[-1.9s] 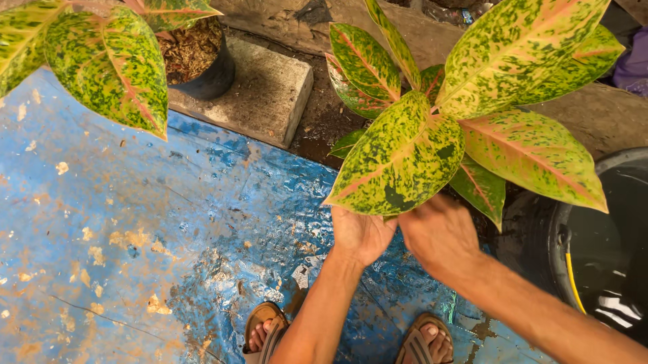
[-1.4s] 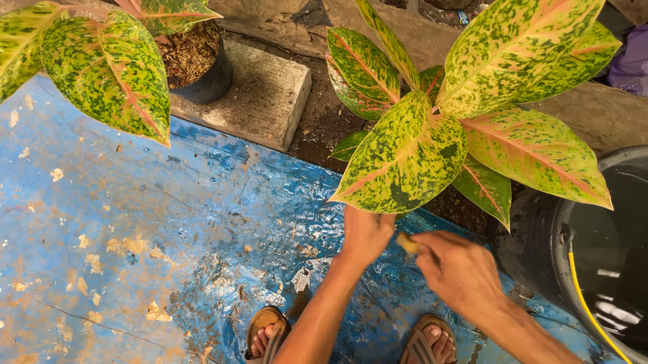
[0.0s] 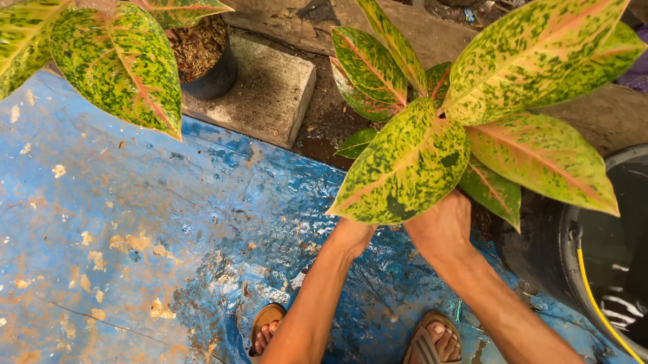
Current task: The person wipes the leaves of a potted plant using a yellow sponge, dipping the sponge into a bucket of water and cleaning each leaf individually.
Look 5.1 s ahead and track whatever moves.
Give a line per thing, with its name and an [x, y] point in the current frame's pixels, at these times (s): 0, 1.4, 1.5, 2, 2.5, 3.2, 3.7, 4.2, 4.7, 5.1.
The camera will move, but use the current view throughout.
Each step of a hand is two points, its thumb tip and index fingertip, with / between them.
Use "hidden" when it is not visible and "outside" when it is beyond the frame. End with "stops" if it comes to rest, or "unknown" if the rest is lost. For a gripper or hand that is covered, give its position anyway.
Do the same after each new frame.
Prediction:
yellow sponge: hidden [419, 214] [412, 213] hidden hidden hidden hidden [420, 234] hidden hidden
left hand: [383, 186]/[394, 180] [398, 205]/[392, 184] [399, 210]/[398, 191] [388, 199]/[384, 180] [367, 192]/[368, 178] [385, 213]/[381, 201] [403, 220]/[401, 205] [374, 196]/[374, 181] [348, 182]/[376, 172] [366, 189]/[389, 174]
right hand: [405, 199]/[408, 195] [432, 201]/[424, 193] [425, 202]/[418, 191] [417, 192]/[410, 188] [401, 197]/[402, 193] [398, 201]/[393, 187] [416, 199]/[413, 185] [431, 241]/[433, 225] [397, 219]/[398, 216] [403, 209]/[404, 198]

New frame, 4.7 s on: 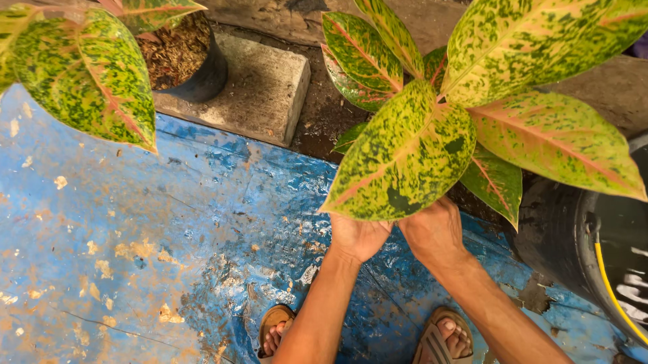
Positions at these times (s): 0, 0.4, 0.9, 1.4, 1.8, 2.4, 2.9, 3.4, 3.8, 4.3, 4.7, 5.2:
yellow sponge: hidden hidden hidden [437, 208] [407, 213] [415, 204] hidden hidden hidden hidden hidden hidden
left hand: [348, 178]/[377, 166] [367, 183]/[390, 167] [341, 187]/[380, 168] [375, 198]/[367, 180] [387, 208]/[383, 197] [380, 204]/[380, 195] [364, 190]/[371, 173] [369, 191]/[370, 171] [363, 185]/[366, 163] [347, 176]/[357, 160] [350, 176]/[359, 157] [346, 172]/[364, 155]
right hand: [402, 212]/[402, 210] [407, 202]/[407, 190] [405, 219]/[401, 214] [445, 207]/[440, 195] [420, 198]/[414, 188] [424, 196]/[424, 182] [404, 204]/[399, 199] [417, 185]/[409, 179] [405, 173]/[406, 155] [415, 152]/[416, 142] [411, 165]/[407, 156] [396, 210]/[381, 199]

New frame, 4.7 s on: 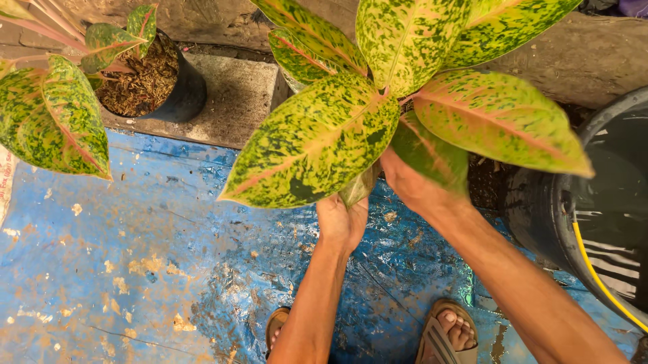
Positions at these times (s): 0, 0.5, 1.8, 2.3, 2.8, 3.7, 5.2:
yellow sponge: hidden hidden [352, 215] [357, 212] [363, 210] [422, 236] [412, 188]
left hand: [334, 173]/[343, 152] [327, 169]/[344, 150] [327, 166]/[354, 151] [342, 175]/[360, 160] [345, 173]/[361, 163] [373, 187]/[374, 175] [385, 180]/[382, 169]
right hand: [392, 154]/[387, 146] [379, 202]/[361, 192] [373, 218]/[363, 206] [379, 190]/[377, 190] [381, 213]/[371, 195] [439, 247]/[437, 226] [421, 191]/[419, 176]

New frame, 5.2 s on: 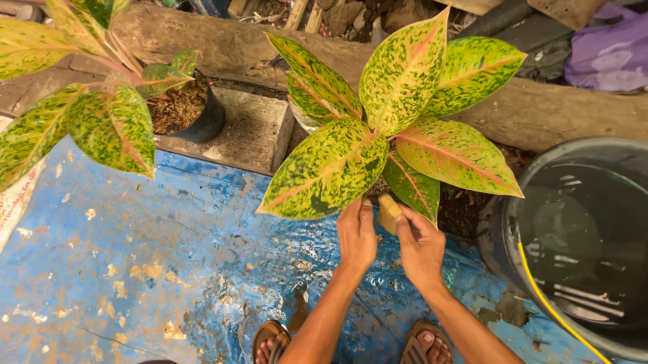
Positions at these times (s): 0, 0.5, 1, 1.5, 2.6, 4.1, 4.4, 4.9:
yellow sponge: [390, 212] [367, 226] [365, 217] [425, 229] [423, 210] [351, 219] [374, 228] hidden
left hand: [367, 204]/[366, 195] [353, 198]/[364, 189] [352, 205]/[368, 195] [367, 205]/[367, 205] [385, 212]/[377, 194] [342, 188]/[353, 182] [339, 183]/[354, 178] [378, 211]/[377, 183]
right hand: [397, 215]/[396, 203] [378, 234]/[371, 221] [377, 228]/[370, 214] [435, 223]/[429, 215] [422, 184]/[418, 173] [363, 225]/[352, 213] [385, 226]/[379, 222] [442, 162]/[432, 155]

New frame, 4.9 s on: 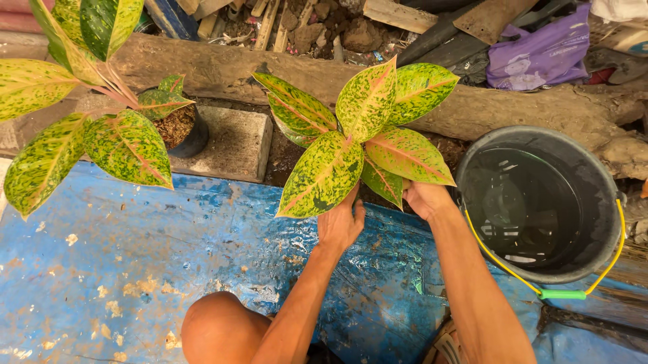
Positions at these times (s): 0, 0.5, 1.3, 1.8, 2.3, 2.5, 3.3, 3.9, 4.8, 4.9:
left hand: [359, 203]/[356, 180] [354, 169]/[343, 156] [358, 169]/[359, 157] [341, 176]/[352, 163] [321, 169]/[339, 159] [323, 168]/[343, 156] [340, 183]/[352, 176] [342, 179]/[357, 172] [330, 174]/[355, 161] [331, 174]/[355, 162]
right hand: [406, 158]/[397, 153] [399, 152]/[401, 142] [387, 159]/[386, 150] [363, 173]/[357, 161] [369, 175]/[363, 172] [366, 171]/[359, 166] [373, 193]/[365, 186] [373, 202]/[363, 194] [383, 215]/[360, 204] [382, 212]/[361, 202]

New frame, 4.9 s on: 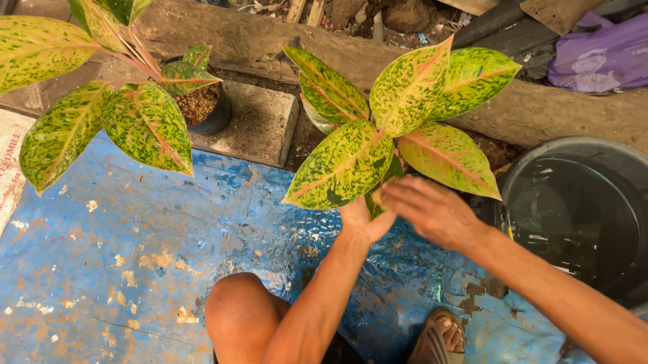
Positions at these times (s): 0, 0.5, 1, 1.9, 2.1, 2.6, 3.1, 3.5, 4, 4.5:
yellow sponge: [379, 198] [378, 163] [366, 193] [418, 171] [408, 171] [399, 159] [381, 168] hidden hidden hidden
left hand: [356, 166]/[383, 156] [357, 164]/[381, 158] [351, 169]/[379, 159] [373, 172]/[371, 163] [374, 171]/[379, 165] [378, 166]/[372, 159] [355, 165]/[369, 153] [348, 161]/[360, 149] [339, 159]/[357, 148] [334, 158]/[356, 146]
right hand: [408, 213]/[386, 200] [394, 169]/[383, 160] [384, 203]/[375, 195] [430, 180]/[429, 169] [418, 163]/[414, 149] [409, 152]/[404, 148] [393, 166]/[392, 155] [390, 155]/[386, 144] [389, 152]/[386, 143] [386, 166]/[382, 156]

